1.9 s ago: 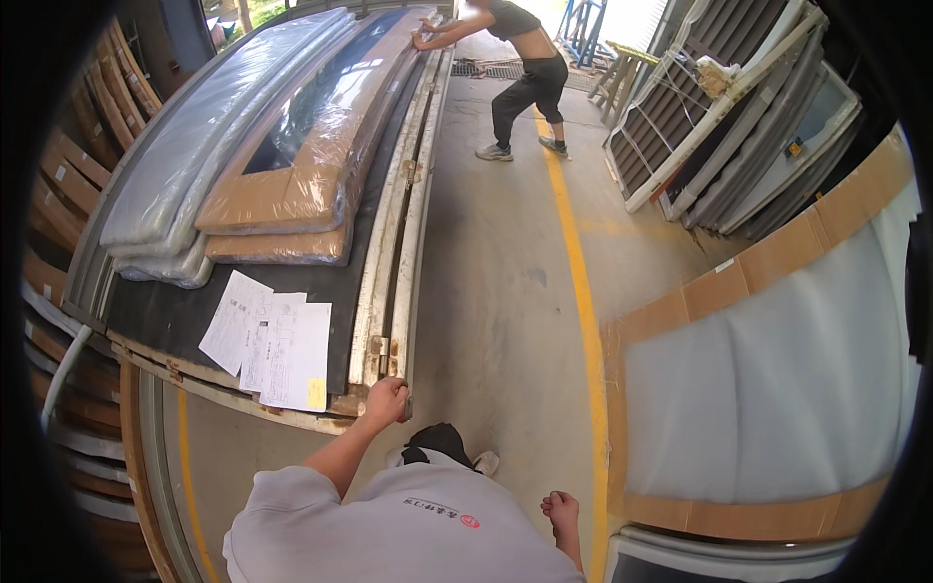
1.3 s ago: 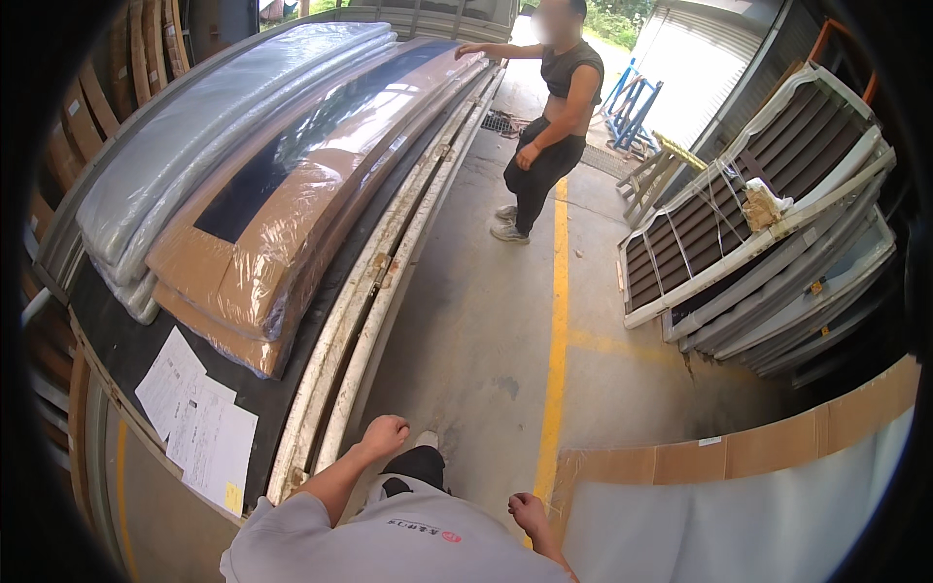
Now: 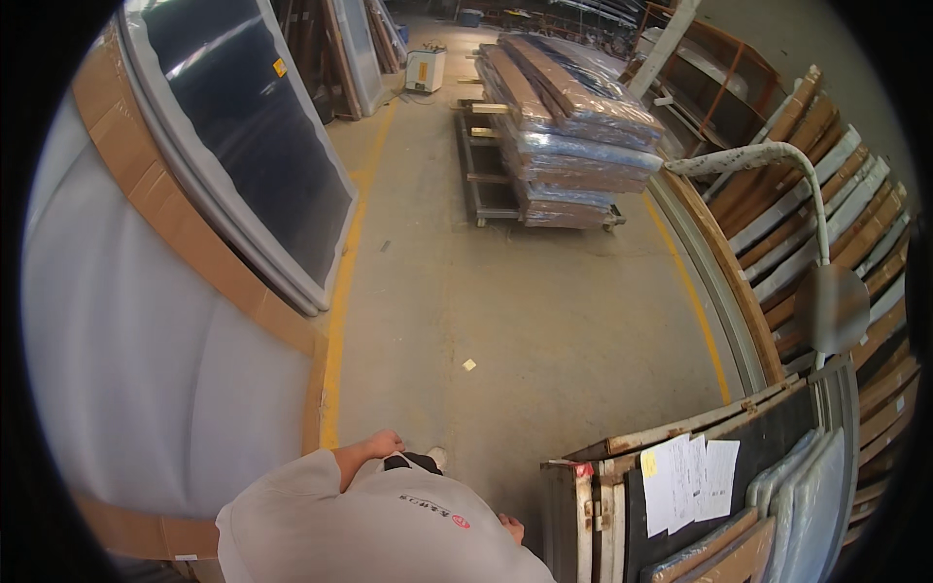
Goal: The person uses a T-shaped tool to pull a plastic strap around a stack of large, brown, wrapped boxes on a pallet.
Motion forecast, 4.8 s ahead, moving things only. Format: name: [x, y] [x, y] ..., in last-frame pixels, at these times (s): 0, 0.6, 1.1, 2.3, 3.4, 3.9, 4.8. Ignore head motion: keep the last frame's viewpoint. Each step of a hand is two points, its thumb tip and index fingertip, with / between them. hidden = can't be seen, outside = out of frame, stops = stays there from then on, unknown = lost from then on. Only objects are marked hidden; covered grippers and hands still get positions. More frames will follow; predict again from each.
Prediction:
T-shaped metal steam wand: hidden hidden hidden hidden [402, 61] [400, 72] [424, 35]
long beige hose: hidden hidden hidden [423, 106] [423, 106] [422, 96] [419, 78]
left hand: [401, 451]/[398, 451] [341, 391]/[337, 397] [388, 222]/[391, 226] [372, 116]/[371, 115] [404, 63]/[407, 62] [401, 73]/[402, 72] [438, 39]/[440, 39]
right hand: [502, 519]/[498, 522] [485, 302]/[482, 309] [456, 172]/[458, 178] [426, 85]/[428, 89] [453, 50]/[455, 53] [451, 39]/[452, 41] [425, 46]/[423, 45]

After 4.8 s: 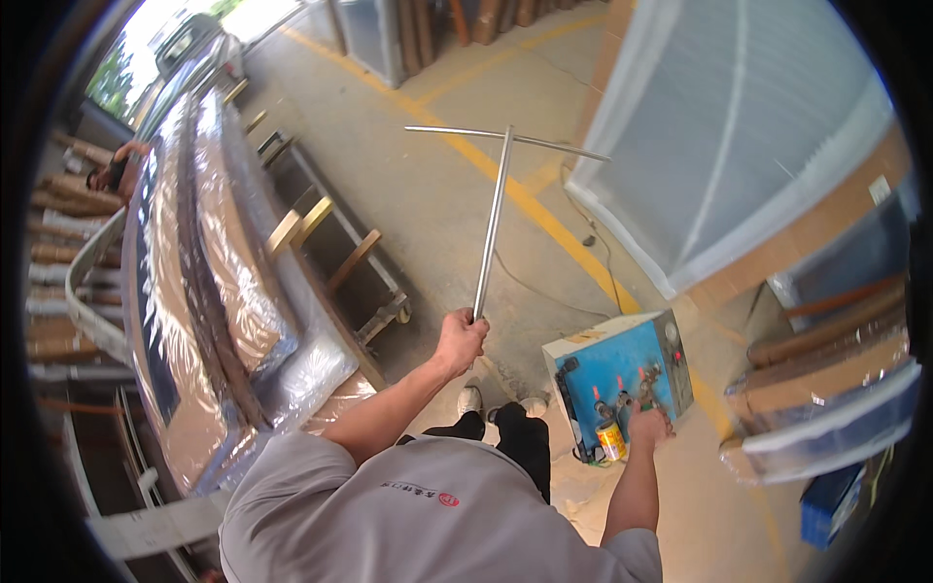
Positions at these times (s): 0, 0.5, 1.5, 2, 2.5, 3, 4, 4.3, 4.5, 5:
T-shaped metal steam wand: [496, 211] [283, 266] [437, 159] [741, 237] [802, 477] outside [152, 512] [105, 321] [147, 249] [215, 311]
long beige hose: [528, 287] [472, 272] [521, 222] [642, 339] [731, 447] [607, 549] [309, 463] [270, 354] [324, 287] [369, 344]
left hand: [486, 323]/[481, 333] [350, 385]/[356, 394] [419, 260]/[417, 275] [711, 277]/[701, 277] [676, 469]/[681, 463] [636, 390]/[626, 382] [643, 398]/[648, 390] [645, 400]/[650, 394] [642, 402]/[649, 396] [649, 389]/[653, 389]
right hand: [639, 404]/[661, 414] [639, 403]/[660, 409] [649, 424]/[658, 430] [687, 385]/[672, 379] [750, 493]/[739, 491] outside [190, 416]/[205, 414] [175, 250]/[196, 259] [238, 192]/[256, 192] [262, 278]/[276, 275]

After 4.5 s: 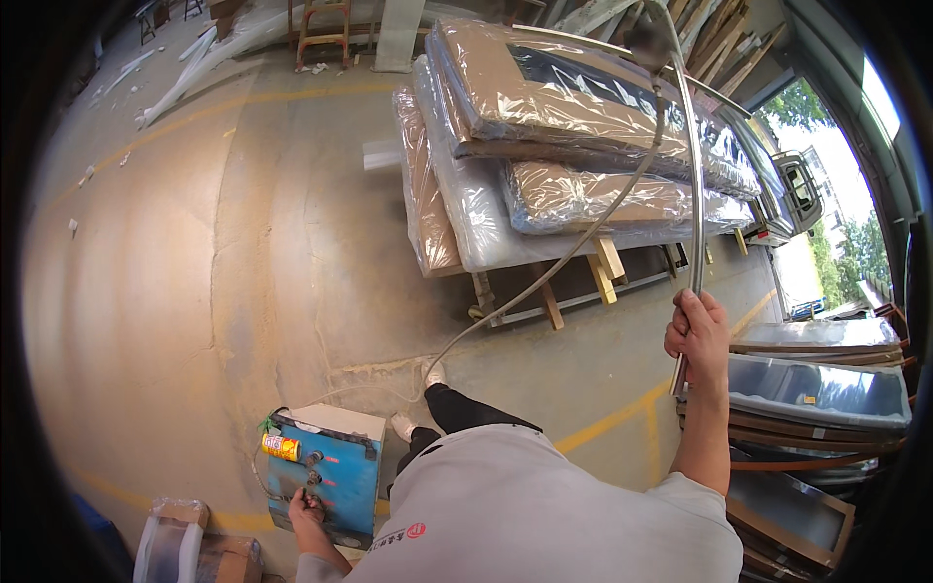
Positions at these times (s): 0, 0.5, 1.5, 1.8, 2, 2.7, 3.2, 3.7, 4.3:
T-shaped metal steam wand: [695, 175] [595, 187] [602, 188] [594, 179] [605, 189] [594, 151] [583, 77] [552, 70] [539, 43]
long beige hose: [547, 274] [486, 283] [421, 309] [413, 317] [423, 313] [500, 276] [537, 188] [551, 173] [524, 156]
left hand: [297, 486]/[301, 495] [305, 496]/[302, 499] [308, 498]/[311, 507] [313, 505]/[321, 508] [310, 502]/[313, 509] [360, 445]/[362, 447] [428, 422]/[429, 426] [425, 377]/[424, 382] [514, 165]/[512, 158]
right hand: [688, 289]/[679, 305] [597, 247]/[593, 261] [634, 269]/[630, 246] [627, 262]/[624, 239] [631, 275]/[628, 251] [606, 222]/[607, 200] [590, 112]/[585, 99] [570, 111]/[559, 97] [563, 78]/[556, 72]

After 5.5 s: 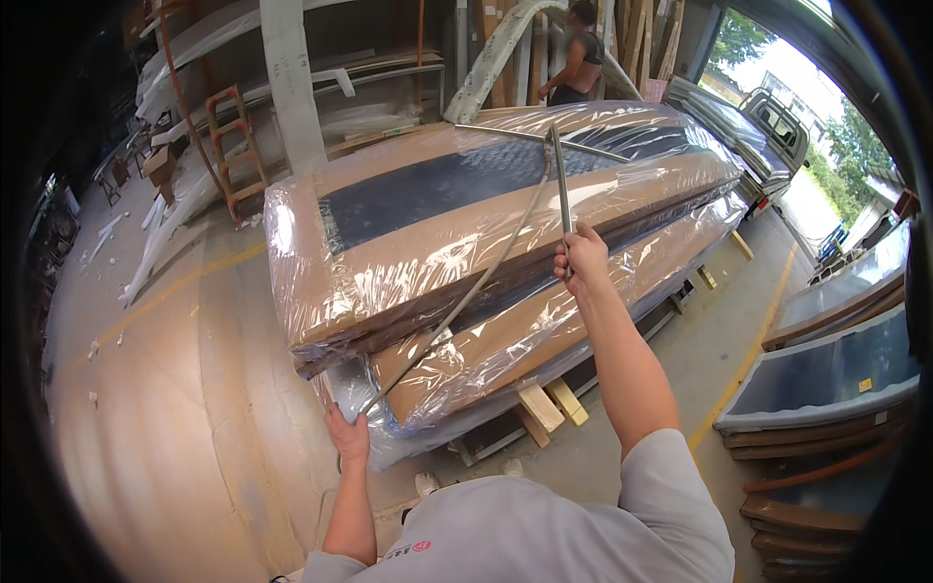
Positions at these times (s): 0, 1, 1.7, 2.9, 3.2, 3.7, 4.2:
T-shaped metal steam wand: [561, 182] [494, 215] [577, 186] [486, 179] [483, 175] [569, 214] [671, 221]
long beige hose: [459, 309] [510, 288] [568, 290] [529, 300] [498, 313] [568, 323] hidden
left hand: [360, 419]/[338, 407] [363, 346]/[358, 316] [508, 252]/[501, 242] [402, 256]/[403, 232] [423, 246]/[420, 233] [511, 305]/[511, 283] [649, 281]/[643, 277]
right hand: [566, 244]/[573, 229] [414, 273]/[405, 281] [542, 318]/[524, 330] [618, 499]/[616, 500] [636, 458]/[634, 458] [647, 446]/[641, 447] [668, 294]/[650, 300]

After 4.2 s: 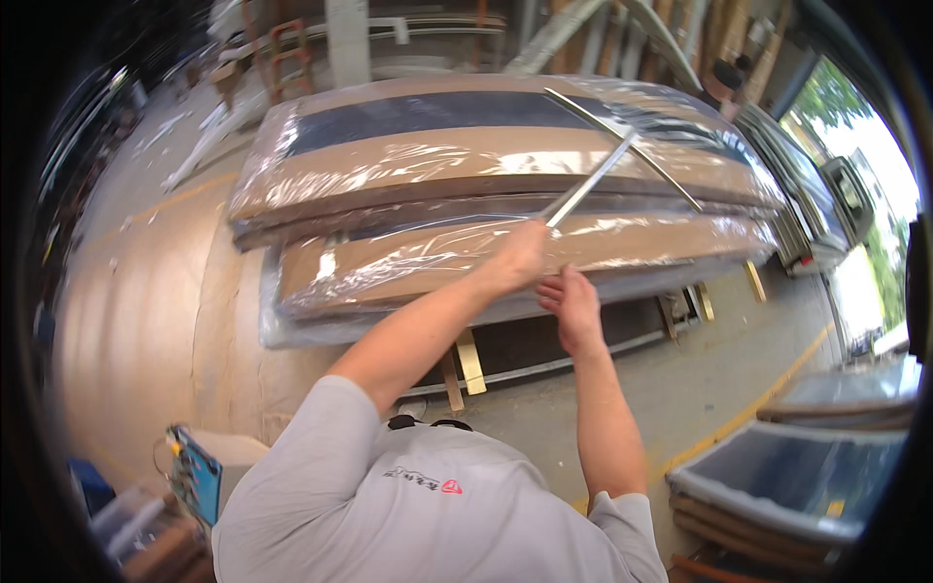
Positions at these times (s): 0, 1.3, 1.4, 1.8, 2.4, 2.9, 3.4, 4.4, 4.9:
T-shaped metal steam wand: [590, 181] [623, 177] [620, 180] [659, 159] [657, 112] [661, 117] [653, 123] [526, 151] [597, 169]
long beige hose: hidden [436, 304] [447, 287] [489, 265] [508, 215] [413, 300] [362, 308] [349, 378] [370, 377]
left hand: [539, 243]/[537, 238] [420, 380]/[424, 391] [408, 364]/[415, 372] [391, 370]/[393, 362] [363, 375]/[375, 364] [364, 334]/[376, 339] [309, 324]/[316, 321] [208, 450]/[212, 458] [234, 476]/[237, 482]
right hand: [565, 270]/[547, 272] [631, 219]/[622, 224] [624, 221]/[617, 226] [671, 204]/[671, 191] [670, 142]/[662, 131] [691, 140]/[687, 136] [684, 161]/[680, 172] [575, 179]/[573, 192] [620, 194]/[617, 201]

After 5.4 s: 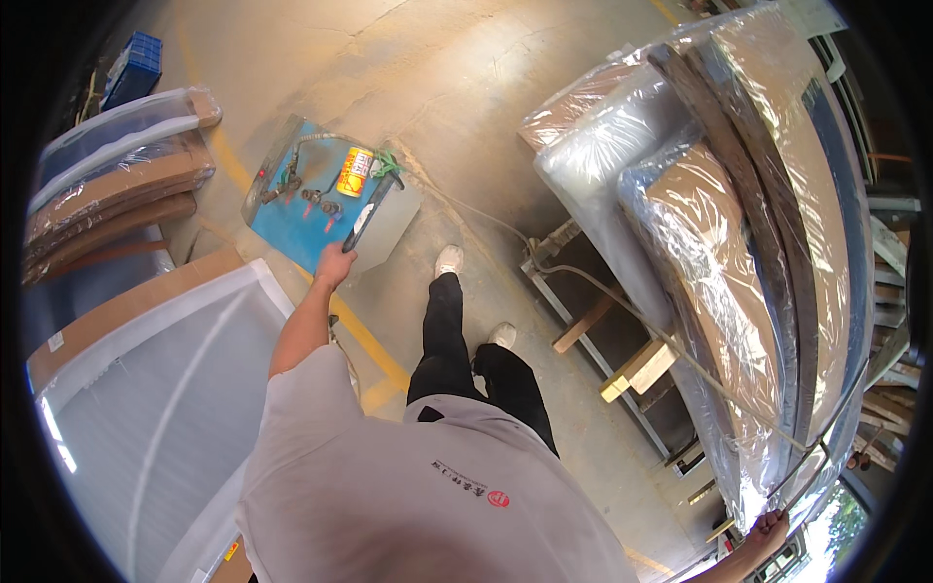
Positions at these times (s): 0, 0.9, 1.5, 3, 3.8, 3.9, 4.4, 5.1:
T-shaped metal steam wand: [806, 481] [802, 491] [801, 493] [791, 510] [778, 524] [785, 523] [791, 530] [799, 512]
blue and white steam generator: [329, 198] [351, 221] [378, 251] [422, 315] [437, 337] [438, 339] [457, 356] [471, 372]
long beige hose: [605, 289] [643, 320] [678, 334] [713, 375] [745, 439] [747, 433] [750, 424] [692, 338]
left hand: [354, 249]/[348, 252] [361, 295]/[351, 293] [382, 320]/[371, 316] [431, 397]/[419, 394] [442, 408]/[433, 401] [440, 404]/[430, 396] [449, 402]/[448, 400] [471, 439]/[458, 434]
right hand: [788, 512]/[782, 517] [786, 517]/[781, 524] [788, 512]/[784, 514] [783, 523]/[779, 524] [741, 534]/[748, 527] [751, 532]/[758, 525] [762, 542]/[772, 537] [773, 534]/[778, 529]

